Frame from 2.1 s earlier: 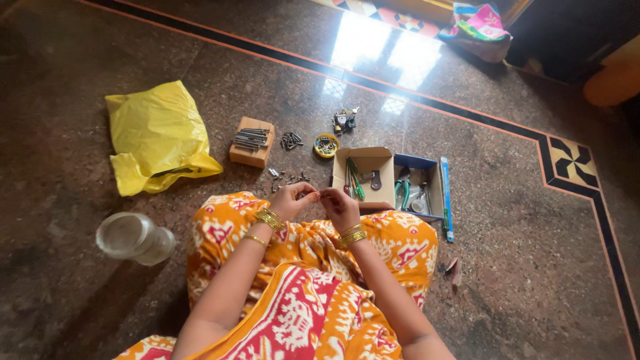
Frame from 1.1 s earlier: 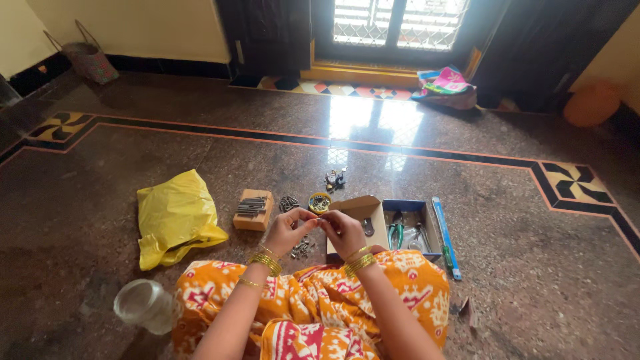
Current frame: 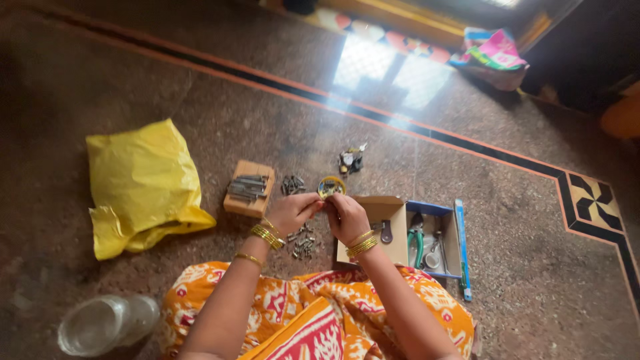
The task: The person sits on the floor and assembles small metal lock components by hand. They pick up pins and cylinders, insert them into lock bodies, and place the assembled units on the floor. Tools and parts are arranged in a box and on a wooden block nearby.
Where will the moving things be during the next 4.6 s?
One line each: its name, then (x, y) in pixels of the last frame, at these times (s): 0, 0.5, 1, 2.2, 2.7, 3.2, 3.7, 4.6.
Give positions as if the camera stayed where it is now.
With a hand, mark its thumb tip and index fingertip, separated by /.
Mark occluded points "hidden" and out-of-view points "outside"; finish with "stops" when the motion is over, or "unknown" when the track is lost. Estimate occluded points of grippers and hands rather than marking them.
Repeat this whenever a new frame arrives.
small metal screw: (324, 201) (318, 198) (297, 180) hidden hidden hidden hidden hidden
small metal screw: hidden hidden hidden hidden hidden hidden (293, 212) (291, 171)
left hand: (319, 205)/(315, 207) (281, 178)/(286, 180) (252, 166)/(268, 168) (241, 160)/(247, 159) (245, 159)/(251, 158) stops
right hand: (328, 204)/(329, 200) (324, 198)/(323, 198) (307, 195)/(302, 183) (297, 179)/(296, 178) (293, 209)/(291, 205) (276, 252)/(273, 249) (297, 216)/(295, 213) (291, 172)/(291, 172)

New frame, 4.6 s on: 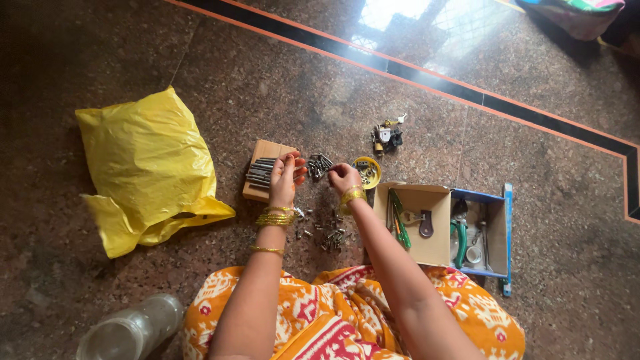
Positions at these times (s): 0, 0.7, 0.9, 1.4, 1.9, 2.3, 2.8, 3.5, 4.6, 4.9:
small metal screw: hidden hidden hidden hidden hidden (341, 212) (334, 174) hidden hidden hidden
left hand: (290, 157)/(297, 155) (292, 160)/(298, 159) (292, 160)/(298, 159) (293, 161)/(299, 160) (292, 160)/(299, 159) (294, 160)/(300, 159) (298, 161)/(304, 161) (298, 160)/(304, 160) (311, 169)/(313, 171) (313, 169)/(314, 170)
right hand: (330, 170)/(329, 169) (356, 225)/(353, 220) (349, 224)/(345, 221) (355, 217)/(348, 213) (349, 220)/(350, 215) (344, 213)/(348, 209) (334, 181)/(337, 177) (337, 193)/(324, 181) (364, 227)/(358, 220) (356, 246)/(346, 238)

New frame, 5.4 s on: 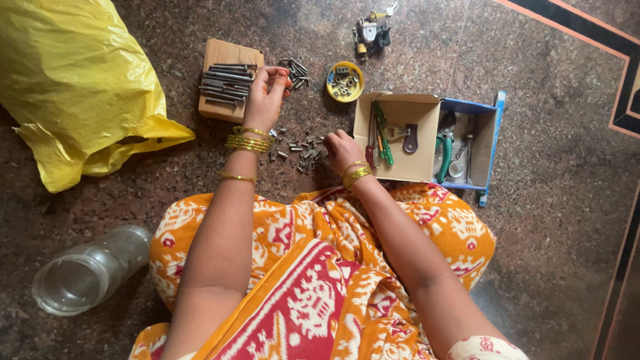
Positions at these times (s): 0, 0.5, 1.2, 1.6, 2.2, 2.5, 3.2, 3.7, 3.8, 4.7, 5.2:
right hand: (330, 146)/(328, 141) (323, 139)/(327, 135) (327, 149)/(320, 141) (315, 211)/(305, 202) (324, 203)/(316, 164) (322, 181)/(317, 162) (319, 170)/(319, 162) (296, 228)/(294, 221) (289, 213)/(284, 208) (328, 161)/(327, 157) (315, 168)/(323, 160)

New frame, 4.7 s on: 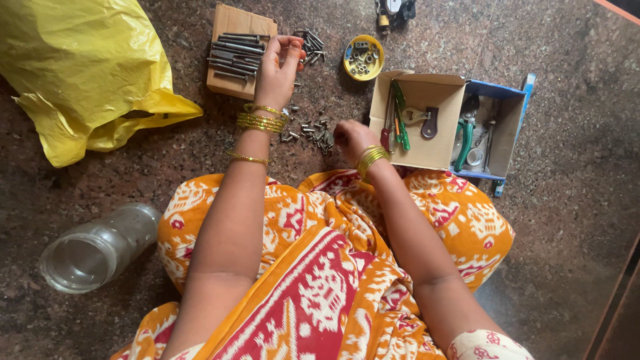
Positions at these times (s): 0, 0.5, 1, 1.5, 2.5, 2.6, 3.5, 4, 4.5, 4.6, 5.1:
small metal screw: (297, 84) (297, 84) (297, 84) (297, 84) (297, 84) (297, 84) (297, 85) (304, 55) hidden hidden hidden
right hand: (338, 138)/(337, 134) (324, 145)/(332, 136) (336, 128)/(337, 130) (328, 147)/(331, 139) (335, 44)/(326, 38) (334, 43)/(327, 35) (303, 111)/(290, 90) (309, 82)/(298, 62) (320, 89)/(307, 68) (320, 94)/(309, 75) (333, 113)/(322, 96)

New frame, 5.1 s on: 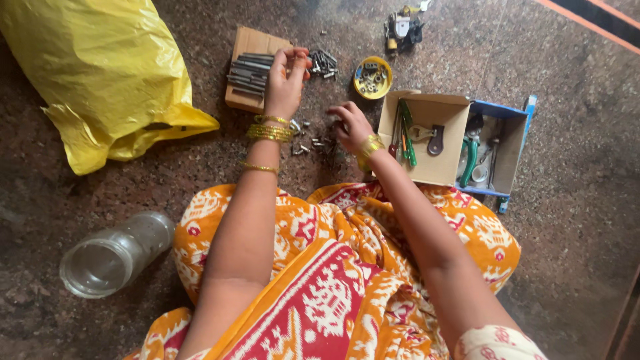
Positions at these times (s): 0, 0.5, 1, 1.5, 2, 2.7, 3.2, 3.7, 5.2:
small metal screw: hidden hidden hidden hidden hidden hidden hidden (326, 143) (331, 70)
right hand: (340, 129)/(330, 112) (334, 175)/(328, 146) (347, 155)/(344, 143) (338, 153)/(334, 145) (322, 155)/(328, 148) (322, 164)/(332, 146) (325, 159)/(330, 149) (326, 157)/(330, 150) (328, 71)/(331, 73)

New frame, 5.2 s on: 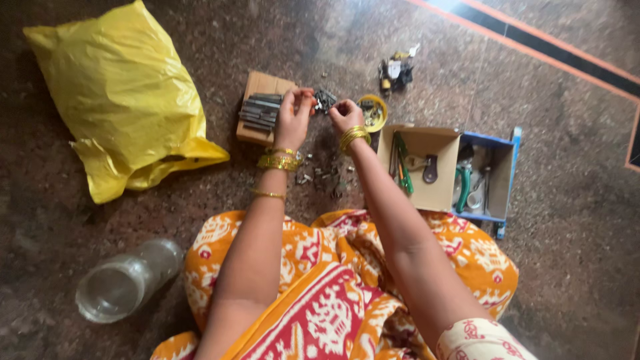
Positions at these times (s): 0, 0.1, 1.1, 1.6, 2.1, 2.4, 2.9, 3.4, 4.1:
left hand: (309, 96)/(311, 95) (309, 97)/(312, 95) (312, 94)/(315, 93) (313, 92)/(315, 92) (312, 95)/(314, 95) (312, 97)/(314, 97) (329, 109)/(327, 107) (357, 154)/(355, 145) (355, 147)/(352, 142)
right hand: (329, 107)/(333, 109) (330, 104)/(333, 105) (322, 89)/(321, 85) (362, 148)/(355, 139) (364, 175)/(358, 163) (361, 177)/(354, 168) (354, 159)/(353, 155) (360, 154)/(365, 149) (365, 153)/(372, 148)

